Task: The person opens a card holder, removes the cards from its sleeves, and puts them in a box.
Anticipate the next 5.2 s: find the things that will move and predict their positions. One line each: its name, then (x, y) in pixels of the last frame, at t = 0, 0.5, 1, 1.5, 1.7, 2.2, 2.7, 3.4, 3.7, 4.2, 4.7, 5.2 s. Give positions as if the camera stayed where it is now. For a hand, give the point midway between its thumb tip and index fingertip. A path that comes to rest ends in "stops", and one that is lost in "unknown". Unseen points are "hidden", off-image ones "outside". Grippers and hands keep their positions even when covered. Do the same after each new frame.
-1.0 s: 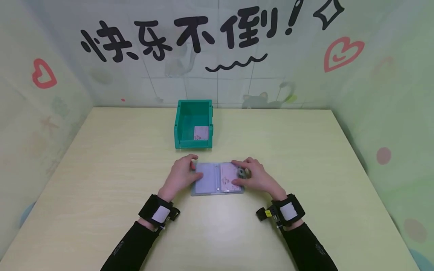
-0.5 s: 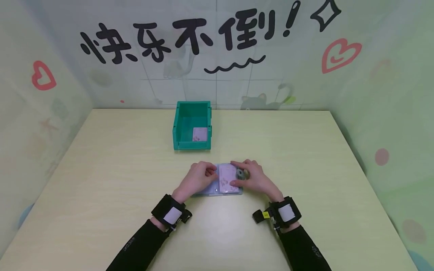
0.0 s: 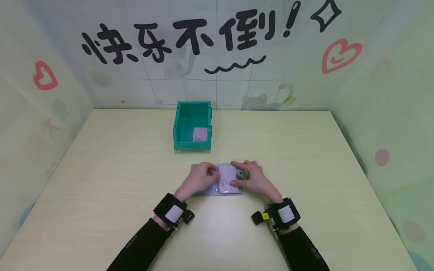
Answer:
pink floral card: (228, 178) (227, 178) (227, 178) (225, 178) (225, 178) (216, 177) (203, 168) (197, 134) (196, 128) (200, 129) (200, 134) (201, 134)
left hand: (216, 171) (217, 171) (216, 170) (216, 170) (215, 171) (207, 170) (197, 159) (189, 130) (189, 124) (196, 128) (198, 140) (198, 142)

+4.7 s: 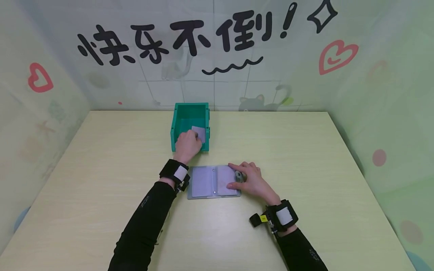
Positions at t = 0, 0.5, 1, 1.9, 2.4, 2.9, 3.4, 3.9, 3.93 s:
left hand: (196, 142) (196, 143) (205, 160) (206, 172) (204, 171) (195, 168) (205, 171) (211, 171) (211, 171)
right hand: (225, 174) (225, 174) (224, 172) (225, 172) (213, 177) (224, 174) stops

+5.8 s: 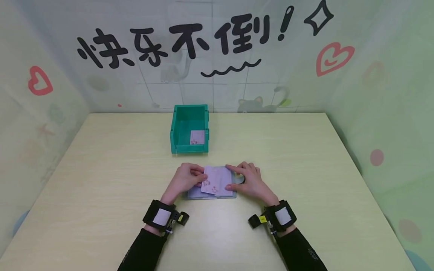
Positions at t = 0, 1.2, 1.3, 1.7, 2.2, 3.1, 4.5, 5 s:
pink floral card: (212, 180) (194, 146) (194, 143) (194, 134) (196, 132) (198, 137) stops
left hand: (204, 173) (186, 143) (186, 139) (187, 131) (191, 130) (194, 145) (204, 173) (205, 173)

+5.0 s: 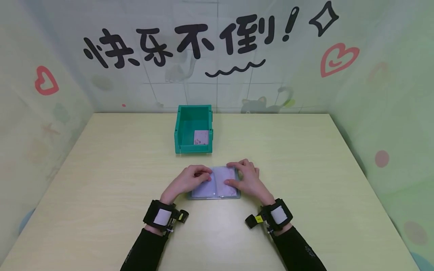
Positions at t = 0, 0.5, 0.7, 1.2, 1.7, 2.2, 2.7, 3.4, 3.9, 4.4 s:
left hand: (209, 173) (210, 173) (210, 174) (211, 174) (212, 176) (204, 172) (202, 170) (219, 171) stops
right hand: (223, 173) (222, 172) (222, 172) (227, 173) (219, 181) (224, 176) (228, 172) stops

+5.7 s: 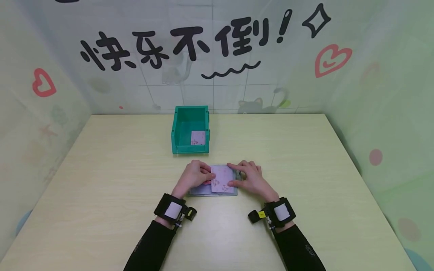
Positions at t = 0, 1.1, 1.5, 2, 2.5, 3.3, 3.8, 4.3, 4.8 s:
pink floral card: (220, 179) (202, 165) (195, 141) (195, 132) (199, 136) stops
left hand: (211, 173) (195, 157) (187, 136) (188, 127) (193, 134) (201, 152) (205, 173) (206, 171) (197, 168)
right hand: (224, 173) (225, 173) (225, 173) (225, 172) (225, 172) (225, 171) (224, 169) (214, 170) (218, 175)

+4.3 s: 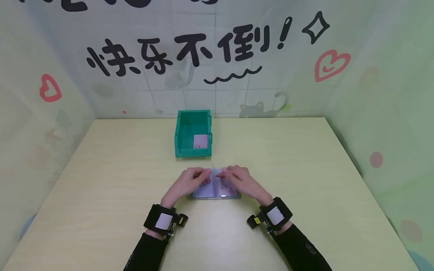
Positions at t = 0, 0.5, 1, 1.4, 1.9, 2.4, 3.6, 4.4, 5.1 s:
pink floral card: (228, 184) (228, 184) (228, 184) (227, 182) (226, 182) (226, 182) (214, 180) (198, 142) (200, 138)
left hand: (209, 174) (199, 171) (216, 175) (218, 174) (216, 172) (216, 173) (206, 171) (190, 137) (195, 134)
right hand: (217, 172) (221, 178) (228, 177) stops

